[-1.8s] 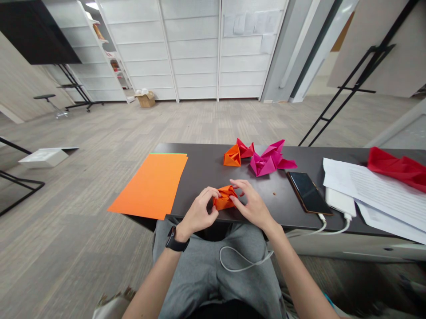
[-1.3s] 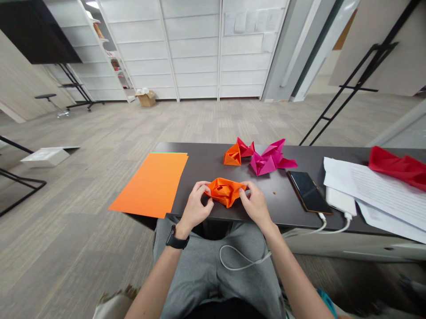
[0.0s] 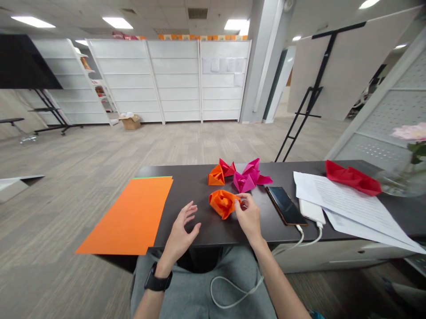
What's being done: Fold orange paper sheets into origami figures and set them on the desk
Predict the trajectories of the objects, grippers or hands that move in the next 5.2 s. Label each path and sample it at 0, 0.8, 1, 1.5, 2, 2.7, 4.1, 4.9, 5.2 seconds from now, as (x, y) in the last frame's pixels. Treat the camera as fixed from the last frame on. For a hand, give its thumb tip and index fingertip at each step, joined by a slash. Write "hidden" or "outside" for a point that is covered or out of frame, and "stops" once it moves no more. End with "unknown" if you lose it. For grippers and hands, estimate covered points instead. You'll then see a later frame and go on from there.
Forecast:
orange origami boat: (224, 204) (232, 190) stops
orange paper sheet: (133, 213) (133, 213) (133, 213) (133, 213) (135, 210) (180, 224) (203, 227) (205, 221) (203, 220)
left hand: (197, 222)/(193, 203) (198, 223)/(197, 204) (198, 227)/(202, 213) (151, 242)/(140, 221) (117, 244)/(128, 237) (187, 263)/(198, 252) (171, 251)/(174, 245) (179, 230)/(179, 227) (182, 238)/(175, 219)
right hand: (237, 200)/(236, 198) (238, 206)/(233, 201) (210, 243)/(198, 228) (205, 227)/(201, 221) (215, 201)/(216, 190) (226, 241)/(205, 230) (232, 244)/(229, 239) (230, 221)/(225, 216) (229, 222)/(224, 217)

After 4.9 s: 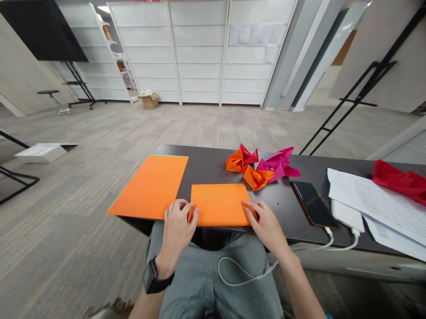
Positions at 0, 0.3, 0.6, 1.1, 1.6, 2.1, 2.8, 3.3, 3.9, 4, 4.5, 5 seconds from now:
orange paper sheet: (221, 206) (219, 205) (221, 203) (220, 203) (224, 210) (234, 237) (228, 204) (225, 206) (226, 209) stops
left hand: (195, 210)/(194, 207) (197, 219)/(192, 199) (196, 214)/(197, 201) (196, 215)/(197, 208) (190, 226)/(202, 219) (186, 248)/(202, 243) (199, 197)/(197, 197) (198, 188)/(198, 189) stops
right hand: (248, 210)/(242, 205) (247, 211)/(241, 205) (247, 209)/(242, 203) (242, 210)/(244, 197) (251, 213)/(253, 200) (275, 240)/(271, 221) (252, 193)/(254, 194) (250, 191)/(251, 192) stops

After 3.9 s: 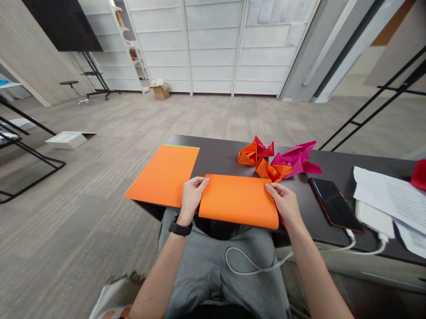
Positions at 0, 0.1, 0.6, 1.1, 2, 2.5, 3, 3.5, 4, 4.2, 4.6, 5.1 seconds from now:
orange paper sheet: (238, 201) (238, 201) (235, 200) (236, 202) (234, 196) (234, 196) (230, 197) (230, 197) (230, 196) (229, 196) (230, 196) (231, 191)
left hand: (208, 179)/(209, 182) (210, 179)/(209, 182) (210, 179)/(208, 182) (209, 179)/(208, 182) (213, 177)/(212, 180) (213, 176)/(212, 178) (205, 175)/(204, 176) (204, 175)/(201, 176) (205, 175)/(202, 177) (205, 174)/(202, 176) (206, 175)/(203, 177) (208, 174)/(208, 177)
right hand: (264, 185)/(263, 188) (264, 185)/(263, 189) (263, 186)/(262, 190) (262, 187)/(262, 189) (224, 195)/(225, 181) (222, 197)/(223, 184) (263, 182)/(264, 174) (261, 183)/(259, 182) (261, 182)/(258, 182) (261, 182)/(258, 182) (260, 181)/(257, 182) (256, 179)/(252, 180)

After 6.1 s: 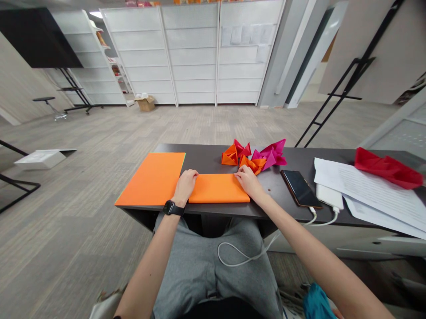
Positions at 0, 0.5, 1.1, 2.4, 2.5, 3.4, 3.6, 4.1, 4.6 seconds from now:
left hand: (196, 176)/(199, 177) (224, 190)/(228, 184) (225, 197)/(230, 187) (222, 222)/(225, 206) (222, 221)/(224, 206) (218, 221)/(222, 205) (206, 218)/(209, 203) (187, 218)/(189, 206) (207, 215)/(210, 200)
right hand: (236, 175)/(232, 177) (237, 176)/(232, 176) (238, 174)/(232, 172) (225, 220)/(224, 194) (226, 219)/(223, 194) (244, 222)/(239, 204) stops

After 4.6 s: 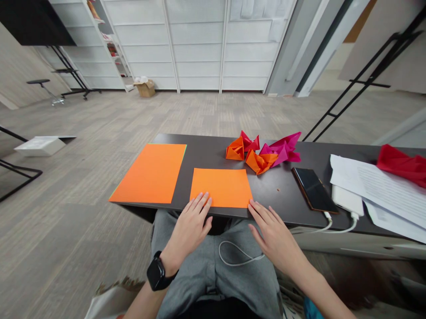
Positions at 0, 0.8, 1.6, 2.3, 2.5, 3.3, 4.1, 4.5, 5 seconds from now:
orange paper sheet: (221, 188) (221, 191) (225, 193) (228, 193) (229, 192) (229, 183) (227, 182) (229, 178) (228, 178)
left hand: (209, 217)/(213, 200) (206, 216)/(210, 203) (214, 215)/(222, 207) (217, 216)/(226, 203) (211, 210)/(223, 203) (213, 185)/(212, 187) (209, 188)/(214, 182) (211, 185)/(216, 180) (211, 185)/(216, 179)
right hand: (252, 225)/(246, 206) (253, 203)/(244, 194) (244, 222)/(241, 203) (245, 218)/(243, 190) (251, 217)/(242, 202) (238, 187)/(236, 188) (239, 184)/(233, 183) (241, 184)/(236, 180) (241, 184)/(237, 181)

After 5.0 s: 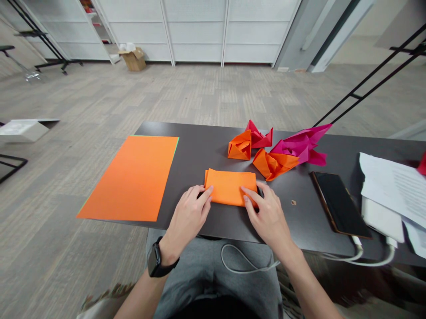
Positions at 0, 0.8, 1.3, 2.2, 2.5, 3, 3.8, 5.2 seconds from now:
left hand: (208, 198)/(214, 189) (206, 200)/(211, 193) (205, 198)/(210, 190) (204, 189)/(199, 180) (208, 197)/(200, 176) (212, 200)/(201, 181) (204, 183)/(200, 182) (203, 182)/(203, 182)
right hand: (247, 198)/(241, 190) (243, 199)/(237, 188) (243, 197)/(239, 187) (241, 200)/(243, 182) (243, 202)/(238, 190) (248, 198)/(266, 173) (247, 183)/(246, 179) (246, 181)/(247, 187)

